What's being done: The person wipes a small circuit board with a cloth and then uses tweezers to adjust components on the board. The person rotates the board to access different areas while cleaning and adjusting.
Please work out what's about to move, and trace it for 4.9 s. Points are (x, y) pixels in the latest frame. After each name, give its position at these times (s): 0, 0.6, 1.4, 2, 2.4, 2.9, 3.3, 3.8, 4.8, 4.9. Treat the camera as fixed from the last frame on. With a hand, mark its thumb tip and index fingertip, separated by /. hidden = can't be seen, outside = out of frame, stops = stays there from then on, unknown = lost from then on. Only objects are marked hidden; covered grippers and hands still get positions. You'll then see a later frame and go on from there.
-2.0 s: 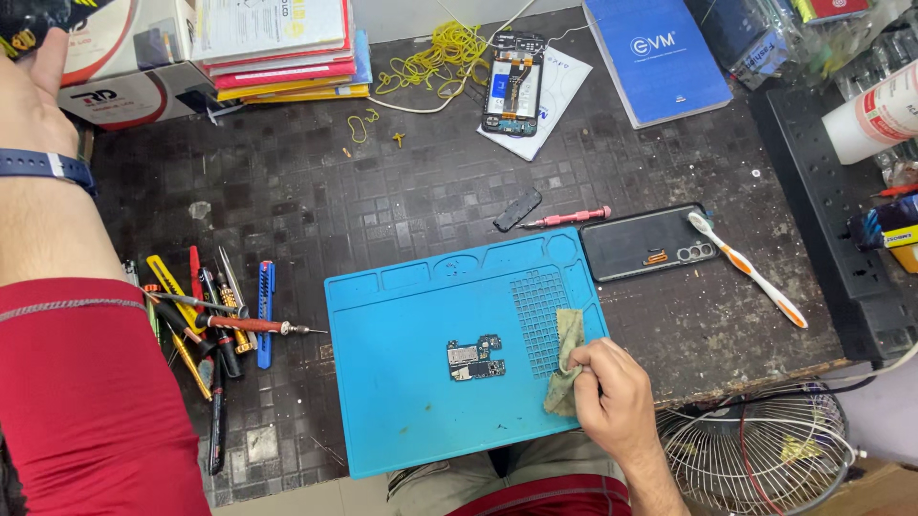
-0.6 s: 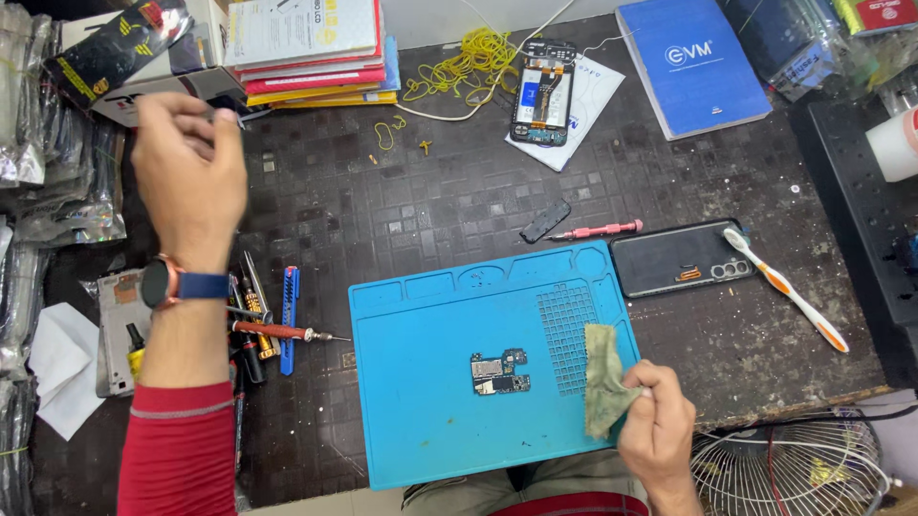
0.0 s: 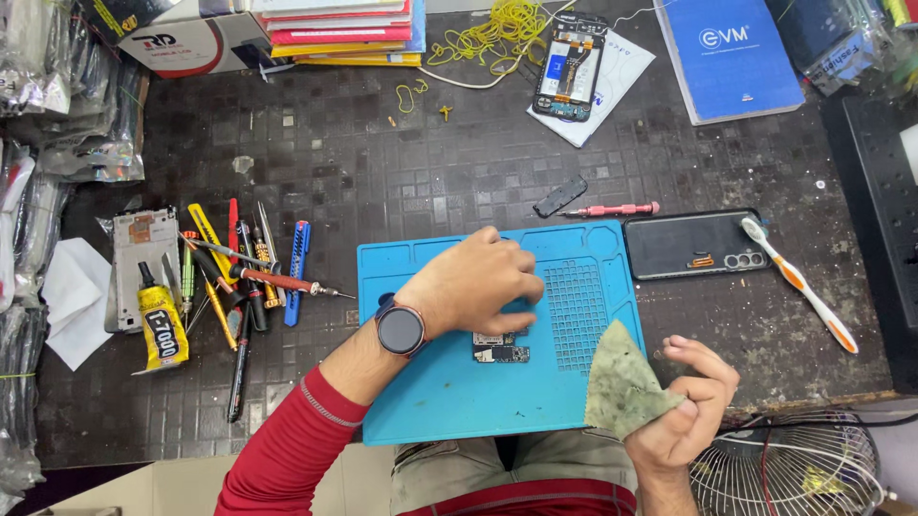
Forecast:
grey-green cleaning cloth: (622, 387) (628, 405) (533, 363) (508, 360) (506, 366) (534, 386) (553, 374) (531, 367) (510, 358) (511, 359)
left hand: (532, 319)/(520, 301) (534, 308)/(517, 301) (534, 306)/(511, 302) (537, 308)/(512, 300) (536, 313)/(516, 305) (534, 329)/(522, 306) (524, 345)/(532, 311) (523, 337)/(528, 310) (510, 342)/(522, 317) (510, 342)/(522, 317)
right hand: (688, 395)/(668, 387) (676, 412)/(665, 395) (529, 353)/(535, 343) (507, 369)/(512, 353) (508, 383)/(507, 364) (547, 360)/(556, 358) (596, 367)/(592, 380) (522, 371)/(530, 358) (516, 376)/(513, 355) (517, 376)/(513, 356)

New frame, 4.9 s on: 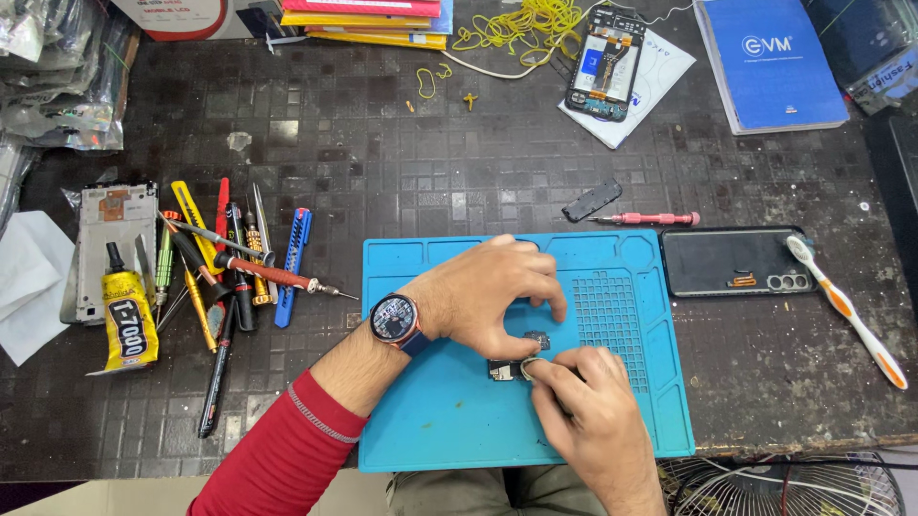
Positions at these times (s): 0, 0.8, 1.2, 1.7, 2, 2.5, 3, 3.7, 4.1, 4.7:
grey-green cleaning cloth: (531, 370) (613, 395) (566, 375) (529, 374) (529, 376) (531, 374) (534, 374) (529, 381) (647, 419) (540, 354)
left hand: (532, 351)/(546, 324) (529, 356)/(540, 347) (530, 359)/(539, 347) (528, 359)/(535, 344) (529, 359)/(537, 343) stops
right hand: (536, 390)/(534, 366) (623, 370)/(622, 374) (554, 372)/(567, 368) (535, 388)/(538, 372) (536, 388)/(540, 374) (536, 387)/(540, 375) (538, 388)/(541, 374) (539, 392)/(541, 380) (705, 382)/(665, 397) (544, 378)/(546, 361)

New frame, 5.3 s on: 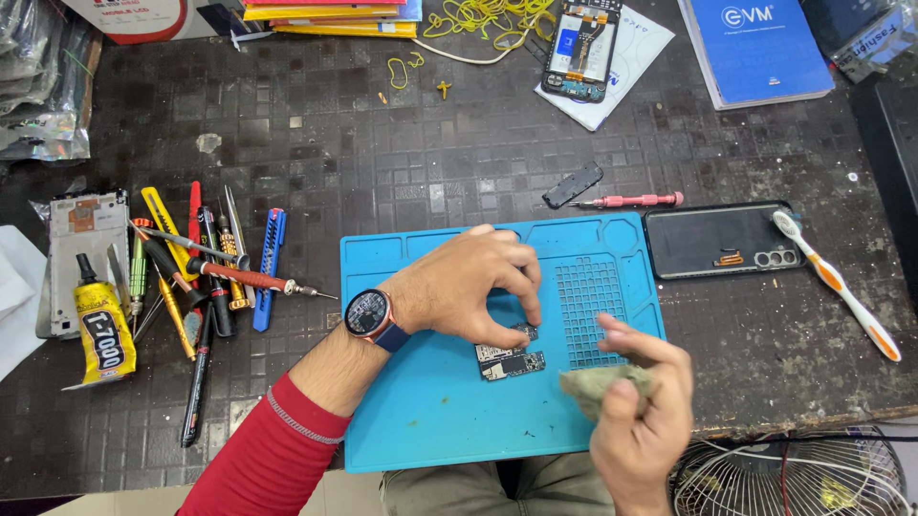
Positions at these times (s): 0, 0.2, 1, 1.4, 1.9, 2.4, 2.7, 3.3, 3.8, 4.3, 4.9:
grey-green cleaning cloth: (602, 387) (631, 414) (594, 367) (582, 384) (576, 384) (579, 376) (589, 386) (541, 382) (544, 382) (545, 374) (535, 381)
right hand: (612, 375)/(618, 390) (634, 402)/(640, 405) (584, 361)/(598, 352) (591, 363)/(589, 351) (596, 379)/(582, 357) (572, 364)/(595, 339) (554, 373)/(561, 353) (523, 376)/(526, 353) (527, 374)/(526, 351) (528, 368)/(531, 346) (522, 376)/(518, 351)

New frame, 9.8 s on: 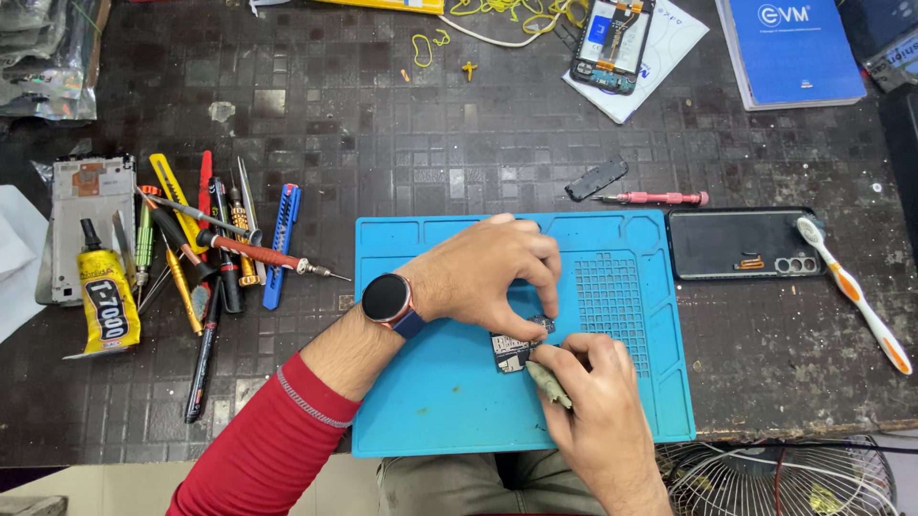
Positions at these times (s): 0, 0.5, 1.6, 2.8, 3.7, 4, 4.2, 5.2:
grey-green cleaning cloth: (548, 383) (550, 384) (548, 384) (549, 383) (556, 387) (582, 382) (584, 381) (531, 383)
right hand: (542, 386)/(539, 349) (551, 391)/(536, 349) (553, 393)/(535, 349) (554, 392)/(535, 349) (555, 388)/(548, 354) (570, 375)/(571, 347) (569, 373)/(571, 344) (540, 389)/(529, 355)

